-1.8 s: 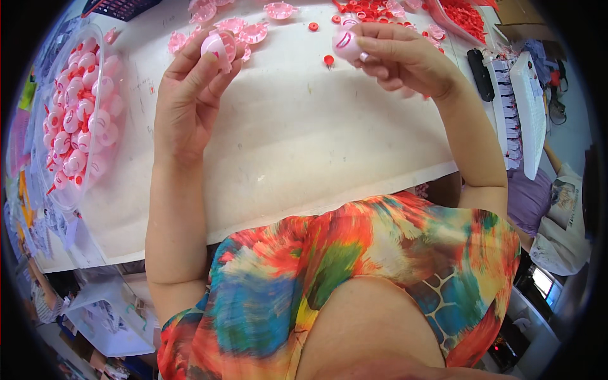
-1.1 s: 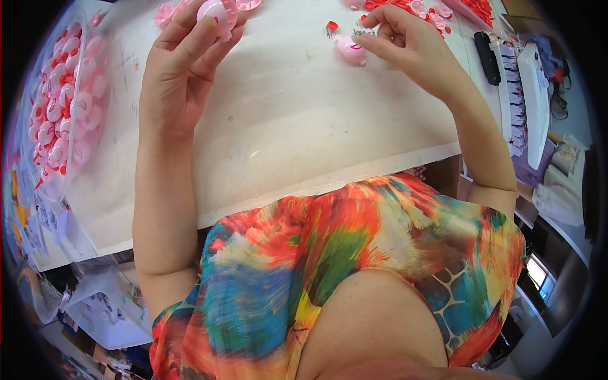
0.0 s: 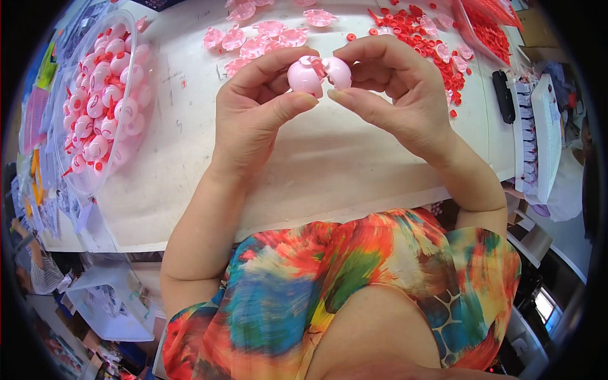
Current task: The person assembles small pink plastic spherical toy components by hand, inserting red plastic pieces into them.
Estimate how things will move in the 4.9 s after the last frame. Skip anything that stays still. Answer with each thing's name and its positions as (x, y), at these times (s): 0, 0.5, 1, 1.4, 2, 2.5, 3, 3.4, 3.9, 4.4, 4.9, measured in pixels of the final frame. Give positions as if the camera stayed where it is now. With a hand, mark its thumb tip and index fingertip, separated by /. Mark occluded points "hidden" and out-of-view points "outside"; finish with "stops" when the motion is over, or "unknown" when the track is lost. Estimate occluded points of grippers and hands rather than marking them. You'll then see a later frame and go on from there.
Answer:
pink plastic toy ball body: (305, 77) (314, 78) (315, 79) (308, 89) (298, 81) (299, 82) (311, 83) (296, 76) (300, 75) (317, 93) (329, 108)
pink shell segment with magenta print: (337, 73) (333, 77) (326, 81) (314, 97) (305, 91) (308, 90) (324, 85) (308, 79) (311, 78) (328, 97) (337, 120)
small round red cap: hidden hidden hidden hidden hidden hidden hidden hidden (366, 85) (367, 73) (346, 94)
left hand: (310, 98)/(302, 51) (316, 101)/(309, 53) (308, 100)/(304, 60) (300, 103)/(299, 68) (291, 89)/(293, 55) (291, 89)/(295, 57) (307, 89)/(309, 56) (294, 84)/(297, 52) (292, 77)/(303, 48) (308, 98)/(316, 60) (330, 117)/(335, 76)
right hand: (345, 93)/(342, 61) (336, 96)/(338, 63) (337, 93)/(332, 72) (328, 108)/(332, 87) (416, 10)/(412, 5) (402, 16)/(399, 13) (396, 17)/(398, 11) (384, 62)/(382, 60) (377, 92)/(376, 82) (380, 83)/(375, 74) (356, 100)/(349, 84)

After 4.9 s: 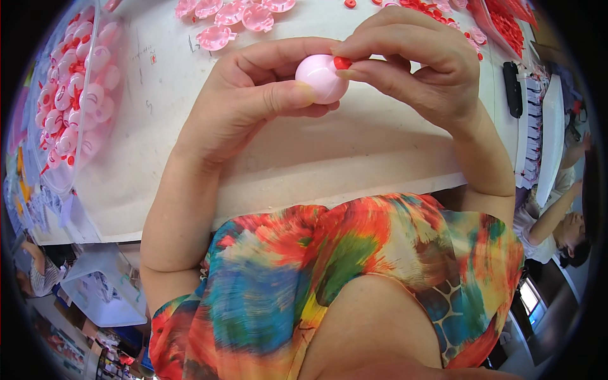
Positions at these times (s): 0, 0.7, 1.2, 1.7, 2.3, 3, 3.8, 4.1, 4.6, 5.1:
pink plastic toy ball body: (321, 79) (326, 84) (324, 73) (323, 71) (287, 62) (282, 49) (279, 46) (280, 47) (283, 48) (293, 55)
pink shell segment with magenta print: (330, 92) (333, 99) (335, 85) (324, 82) (301, 61) (278, 51) (277, 41) (279, 41) (282, 42) (294, 48)
small round red cap: (342, 63) (349, 75) (340, 59) (343, 75) (271, 47) (255, 42) (253, 48) (255, 48) (256, 49) (268, 55)
pointed red plastic stem: hidden hidden hidden hidden hidden hidden (339, 36) (330, 44) (327, 48) (335, 58)
left hand: (322, 89)/(330, 43) (326, 85)/(335, 53) (323, 80)/(332, 46) (325, 100)/(322, 41) (290, 77)/(277, 19) (264, 46)/(283, 16) (271, 39)/(281, 18) (278, 42)/(284, 20) (281, 43)/(285, 21) (293, 51)/(298, 30)
right hand: (354, 71)/(347, 51) (360, 88)/(348, 63) (388, 50)/(356, 25) (347, 51)/(322, 66) outside (432, 12)/outside (359, 45)/(344, 27) (352, 48)/(336, 35) (347, 64)/(331, 46) (345, 67)/(330, 46)

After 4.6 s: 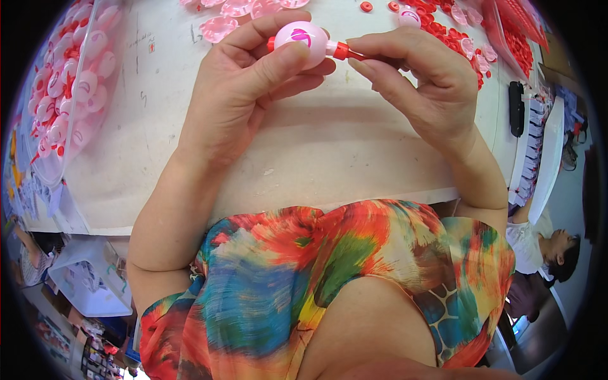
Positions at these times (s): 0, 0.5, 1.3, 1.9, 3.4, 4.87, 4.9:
pink plastic toy ball body: (301, 46) (312, 55) (306, 52) hidden (310, 54) (246, 10) (214, 3)
pink shell segment with magenta print: (301, 39) (314, 47) (306, 45) hidden (312, 45) hidden hidden
small round red cap: (272, 44) (284, 52) (277, 49) hidden (281, 50) (216, 18) (184, 15)
pointed red plastic stem: (348, 52) (357, 65) (360, 59) (356, 62) (348, 58) (298, 4) outside
left hand: (303, 41)/(304, 17) (316, 52)/(317, 28) (302, 45)/(313, 24) unknown
right hand: (367, 72)/(353, 50) (365, 75)/(355, 52) (357, 70)/(355, 50) (358, 74)/(356, 54) (363, 69)/(351, 51) (374, 70)/(368, 53) (371, 68)/(365, 49)

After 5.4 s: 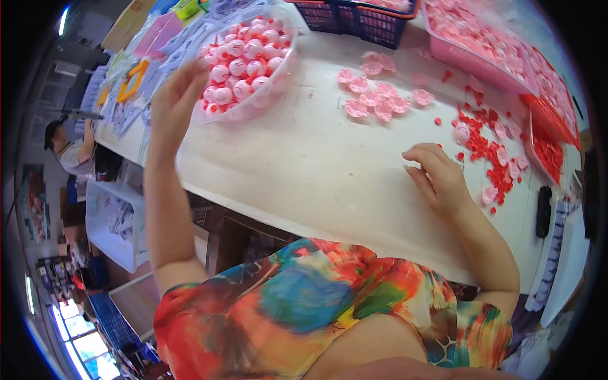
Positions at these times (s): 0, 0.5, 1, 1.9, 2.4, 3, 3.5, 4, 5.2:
pink shell segment with curved marking: hidden (376, 110) (376, 110) (417, 146) (430, 133) (404, 112) (401, 132) (410, 131) (406, 128)
left hand: (208, 83)/(205, 72) (264, 277)/(265, 273) (351, 110)/(355, 97) (407, 133)/(414, 140) (419, 126)/(428, 129) (406, 116)/(407, 96) (403, 132)/(406, 116) (403, 133)/(407, 117) (406, 129)/(411, 115)
right hand: (414, 168)/(412, 155) (405, 178)/(405, 175) (404, 179)/(403, 177) (432, 139)/(418, 127) (440, 146)/(439, 139) (487, 114)/(486, 107) (482, 50)/(484, 39) (433, 31)/(434, 13) (468, 122)/(470, 112)

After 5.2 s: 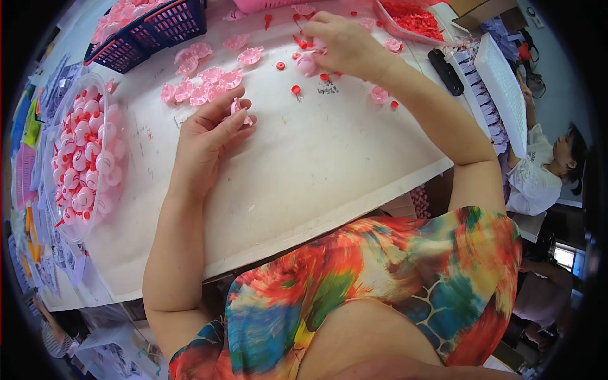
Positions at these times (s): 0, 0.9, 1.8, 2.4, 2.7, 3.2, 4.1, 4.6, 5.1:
pink shell segment with curved marking: (238, 110) (243, 112) (239, 112) (246, 113) (249, 117) (245, 109) (241, 108) (248, 114) (251, 112)
pink shell segment with curved marking: hidden hidden hidden hidden hidden (275, 63) (257, 105) (261, 110) (261, 109)
pink shell segment with eye print: (307, 65) (307, 65) (307, 65) (263, 72) (247, 73) stops
pink shell segment: (303, 9) (303, 7) (300, 86) (322, 84) (333, 83) stops
left hand: (240, 110)/(241, 91) (244, 113)/(244, 93) (244, 113)/(243, 92) (248, 117)/(250, 95) (250, 120)/(253, 100) (249, 113)/(248, 87) (249, 119)/(242, 90) (255, 125)/(247, 95) (253, 127)/(244, 98)
right hand: (314, 52)/(309, 39) (301, 15)/(303, 7) (308, 93)/(303, 83) (268, 80)/(265, 60) (297, 43)/(294, 30) (282, 66)/(276, 53) (271, 104)/(259, 93) (272, 108)/(261, 102) (264, 113)/(266, 110)

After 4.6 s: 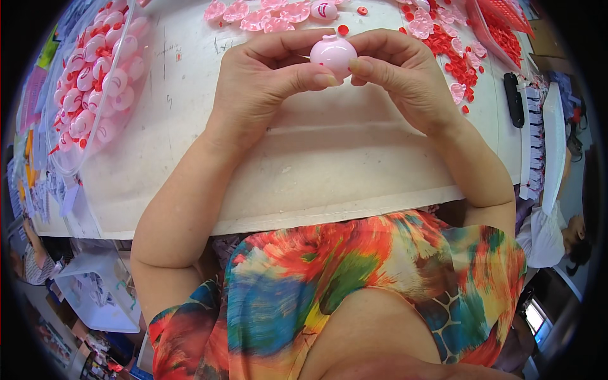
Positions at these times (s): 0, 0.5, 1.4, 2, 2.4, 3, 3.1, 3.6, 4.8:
pink shell segment with curved marking: (321, 57) (321, 56) (320, 57) (325, 68) (320, 57) (318, 63) (318, 60) (309, 58) (291, 30)
pink shell segment with curved marking: (342, 57) (338, 57) (336, 57) (344, 68) (349, 57) (339, 62) (339, 59) (325, 63) (353, 80)
left hand: (329, 73)/(324, 35) (319, 73)/(318, 37) (316, 74)/(324, 35) (330, 86)/(333, 50) (330, 81)/(329, 33) (328, 85)/(327, 36) (324, 80)/(325, 32) (320, 79)/(316, 35) (293, 33)/(289, 11)
right hand: (360, 61)/(343, 49) (345, 63)/(344, 59) (344, 68)/(343, 60) (360, 65)/(344, 60) (371, 56)/(350, 51) (357, 63)/(339, 57) (355, 61)/(340, 55) (346, 56)/(337, 62) (382, 71)/(372, 45)

